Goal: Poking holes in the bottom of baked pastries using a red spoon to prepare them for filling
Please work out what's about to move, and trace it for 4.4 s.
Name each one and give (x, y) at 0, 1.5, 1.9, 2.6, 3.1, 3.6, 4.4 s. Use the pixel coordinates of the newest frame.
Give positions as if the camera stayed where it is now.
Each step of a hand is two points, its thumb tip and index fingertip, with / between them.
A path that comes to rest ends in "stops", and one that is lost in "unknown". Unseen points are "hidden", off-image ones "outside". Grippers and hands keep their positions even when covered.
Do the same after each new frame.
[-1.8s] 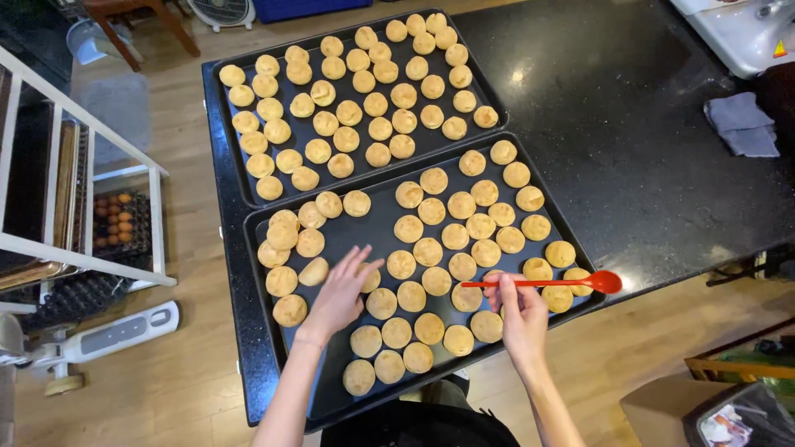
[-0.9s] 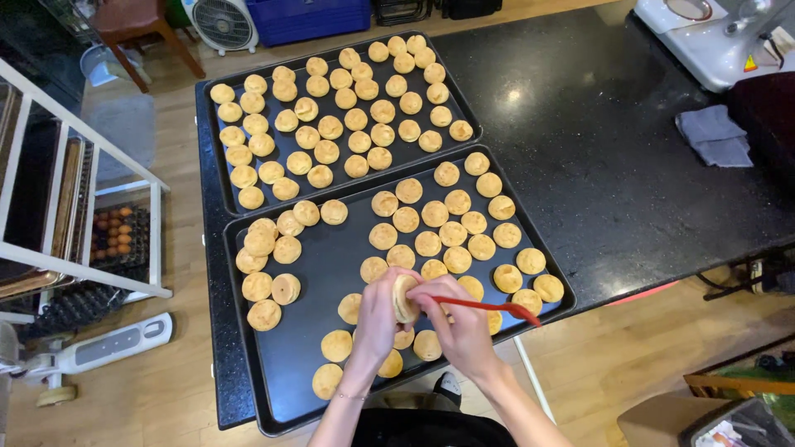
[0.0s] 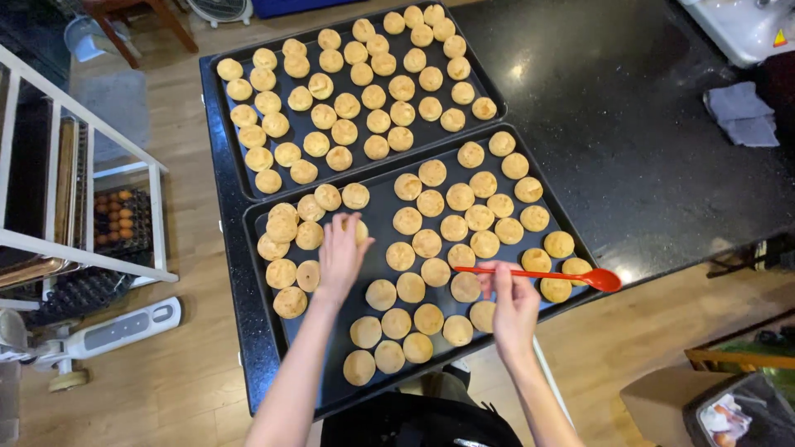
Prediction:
red long-handled spoon: (538, 274) (612, 317) (781, 312) outside outside outside (725, 297)
round golden pastry: (356, 231) (340, 223) stops
round golden pastry: (381, 294) (525, 282) (669, 288) (709, 298) (713, 299) (727, 305) (488, 244)
left hand: (373, 243)/(360, 218) (517, 256)/(543, 265) (666, 281)/(681, 264) (707, 301)/(717, 275) (712, 299)/(722, 274) (724, 303)/(735, 280) (493, 258)/(478, 223)
right hand: (504, 264)/(481, 268) (567, 289)/(542, 277) (736, 292)/(690, 296) (787, 324)/(734, 311) (794, 326)/(738, 312) outside/(748, 314) (685, 282)/(653, 279)

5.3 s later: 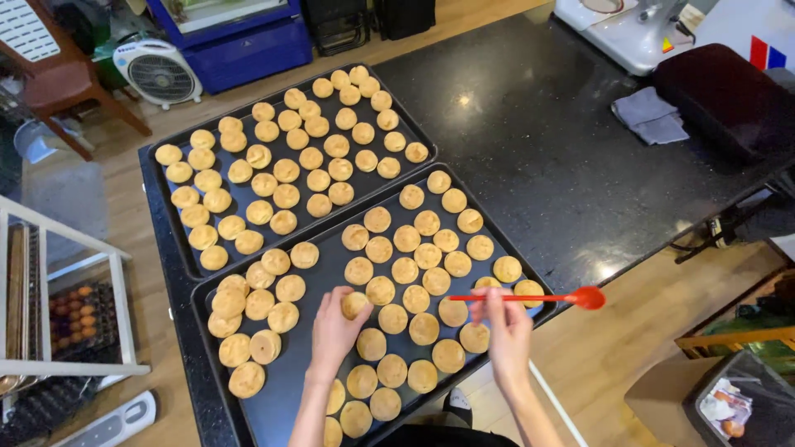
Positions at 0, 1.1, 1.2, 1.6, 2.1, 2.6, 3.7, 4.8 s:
red long-handled spoon: (527, 298) (430, 293) (421, 292) (439, 326) (508, 369) (535, 416) (432, 409) (504, 351)
round golden pastry: (355, 305) (374, 337) (360, 346) (260, 303) (263, 290) stops
round golden pastry: (329, 433) (329, 433) (329, 433) (329, 433) (329, 433) (334, 433) outside (246, 328)
round golden pastry: (393, 319) (393, 319) (393, 319) (393, 319) (393, 319) (393, 319) (393, 319) (370, 342)
left hand: (368, 306)/(358, 294) (382, 339)/(373, 318) (361, 348)/(358, 327) (281, 317)/(270, 296) (345, 417)/(336, 381) (349, 441)/(321, 425) outside/(361, 442) (371, 346)/(372, 330)
right hand: (494, 292)/(472, 297) (405, 329)/(395, 336) (396, 316)/(382, 334) (415, 323)/(401, 330) (477, 356)/(458, 355) (496, 414)/(472, 421) (393, 428)/(376, 443) (468, 342)/(448, 346)

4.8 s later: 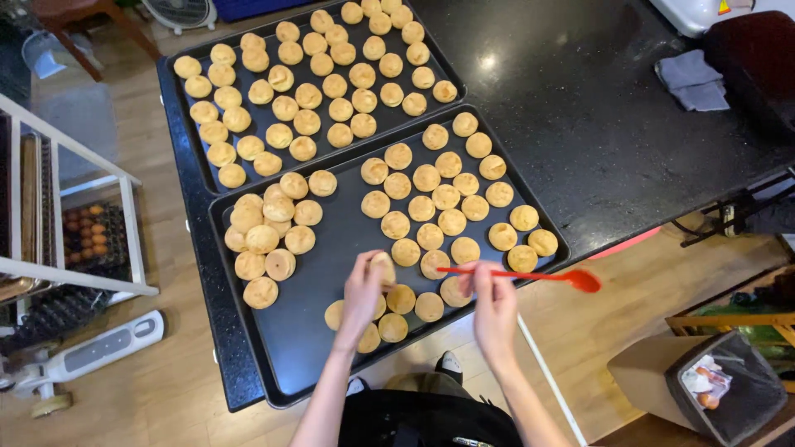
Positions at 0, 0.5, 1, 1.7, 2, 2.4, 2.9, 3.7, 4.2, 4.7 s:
red long-handled spoon: (518, 276) (465, 314) (476, 356) (478, 279) (525, 299) (475, 316) (495, 309) (477, 298) (499, 303) (481, 358)
round golden pastry: (381, 267) (415, 320) (417, 294) (262, 268) stops
round golden pastry: (337, 315) (337, 315) (337, 315) (337, 315) (337, 315) (356, 315) (405, 313) (323, 328) (276, 319) (276, 319)
round golden pastry: (368, 338) (368, 338) (368, 338) (368, 338) (368, 338) (368, 338) (368, 338) (368, 338) (370, 335) (396, 325)
left hand: (383, 268)/(385, 254) (403, 299)/(426, 307) (412, 294)/(425, 279) (290, 278)/(253, 254) (327, 314)/(337, 290) (337, 297)/(372, 298) (386, 291)/(424, 302) (339, 337)/(322, 314) (383, 350)/(365, 320) (372, 299)/(410, 319)
right hand: (483, 265)/(462, 268) (429, 317)/(423, 319) (438, 313)/(427, 307) (446, 274)/(426, 277) (491, 286)/(469, 287) (434, 309)/(412, 315) (444, 310)/(417, 316) (451, 300)/(431, 314) (467, 298)/(448, 304) (428, 335)/(413, 337)

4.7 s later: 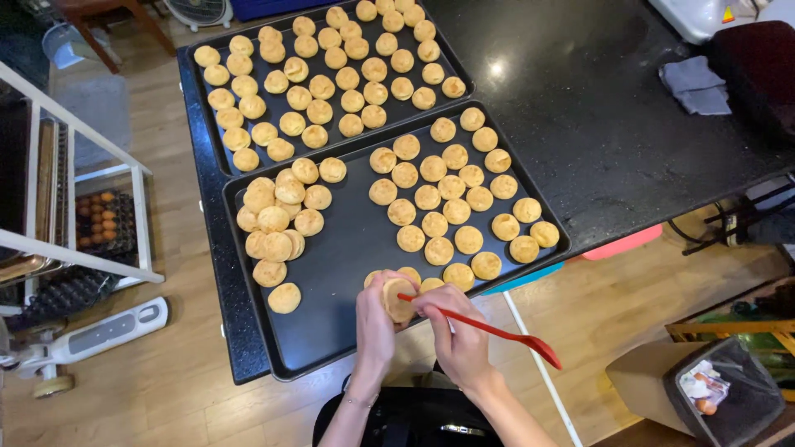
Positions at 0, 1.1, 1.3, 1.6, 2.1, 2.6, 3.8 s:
red long-handled spoon: (479, 325) (486, 318) (495, 344) (486, 347) (425, 370) (476, 369) (513, 265)
round golden pastry: (399, 299) (332, 274) (314, 272) stops
round golden pastry: (374, 287) (374, 287) (374, 287) (373, 288) (387, 307) (422, 297) (335, 226)
round golden pastry: (401, 282) (401, 282) (401, 282) (401, 282) (401, 282) (401, 282) (419, 242)
left hand: (377, 274)/(412, 294) (343, 286)/(339, 262) (363, 302)/(364, 268) (380, 293)/(383, 274) (371, 280)/(405, 304) (424, 304)/(434, 284) (413, 221)/(437, 228)
right hand: (430, 302)/(415, 306) (465, 307)/(444, 305) (473, 328)/(452, 323) (456, 327)/(438, 320) (388, 334)/(384, 325) (441, 321)/(433, 310) (480, 250)/(455, 250)

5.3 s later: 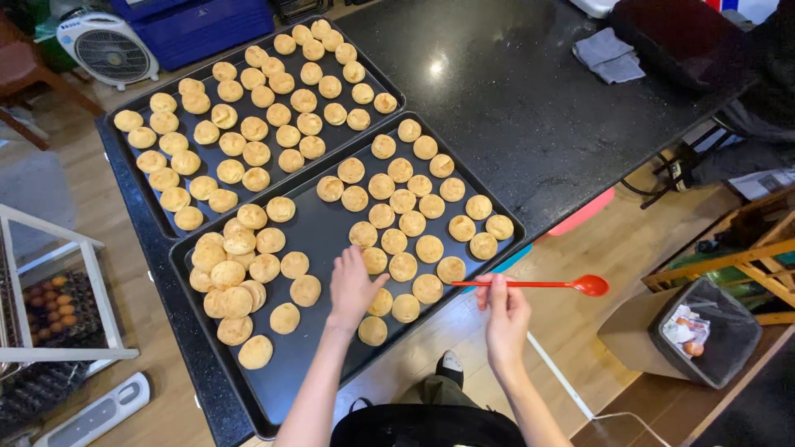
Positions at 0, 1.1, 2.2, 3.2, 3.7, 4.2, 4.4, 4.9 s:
red long-handled spoon: (529, 284) (405, 400) (481, 287) (432, 295) (517, 305) (480, 335) (477, 324) (492, 337)
round golden pastry: (374, 260) (332, 344) (291, 353) stops
round golden pastry: (373, 330) hidden (372, 325) (368, 338) (331, 332) stops
round golden pastry: (380, 302) (380, 302) (380, 302) (380, 302) (380, 302) (403, 303) (413, 307) (429, 293)
left hand: (385, 273)/(361, 252) (349, 356)/(346, 325) (384, 330)/(367, 312) (367, 344)/(368, 317) (381, 325)/(381, 290) (386, 271)/(422, 296) (401, 275)/(432, 300) (440, 304)/(442, 276)
right hand: (499, 277)/(477, 281) (365, 353)/(355, 351) (450, 287)/(432, 297) (403, 314)/(387, 328) (483, 296)/(464, 299) (433, 314)/(418, 312) (430, 310)/(419, 307) (458, 302)/(444, 300)

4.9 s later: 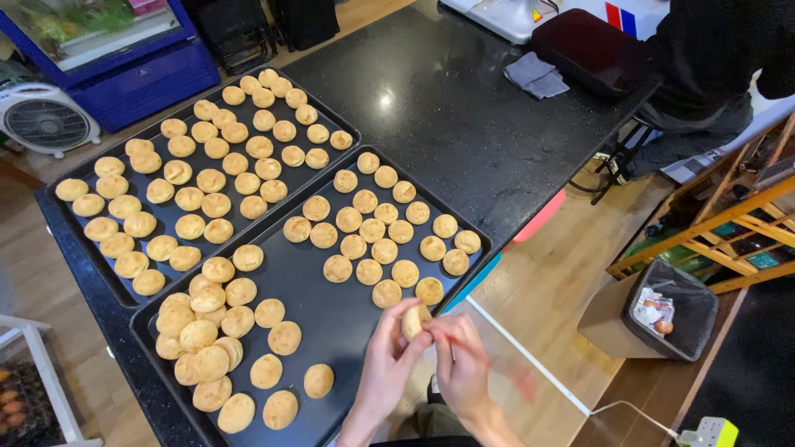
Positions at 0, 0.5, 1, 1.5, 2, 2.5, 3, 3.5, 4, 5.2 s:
red long-handled spoon: (482, 356) (524, 297) (471, 312) (501, 340) (492, 268) (545, 248) (466, 369) (454, 420) outside (638, 356)
round golden pastry: (414, 323) (360, 321) (323, 320) stops
round golden pastry: (337, 268) (337, 268) (381, 304) (414, 317) (309, 266) (292, 271) (277, 275) stops
round golden pastry: (297, 228) (297, 228) (297, 228) (297, 228) (297, 228) (294, 224) (378, 328) (368, 399) (232, 318) (539, 303)
left hand: (426, 332)/(423, 303) (351, 300)/(321, 280) (361, 276)/(398, 292) (404, 296)/(421, 301) (328, 260)/(317, 255) (308, 234)/(296, 210) (356, 296)/(392, 310) (356, 386)/(374, 371) (272, 348)/(247, 328) (530, 276)/(556, 301)
right hand: (443, 327)/(429, 327) (493, 292)/(470, 299) (431, 303)/(409, 305) (449, 319)/(426, 319) (469, 270)/(451, 281) (512, 248)/(490, 257) (414, 341)/(398, 341) (402, 399)/(381, 397) (581, 379)/(565, 324) (577, 323)/(559, 318)

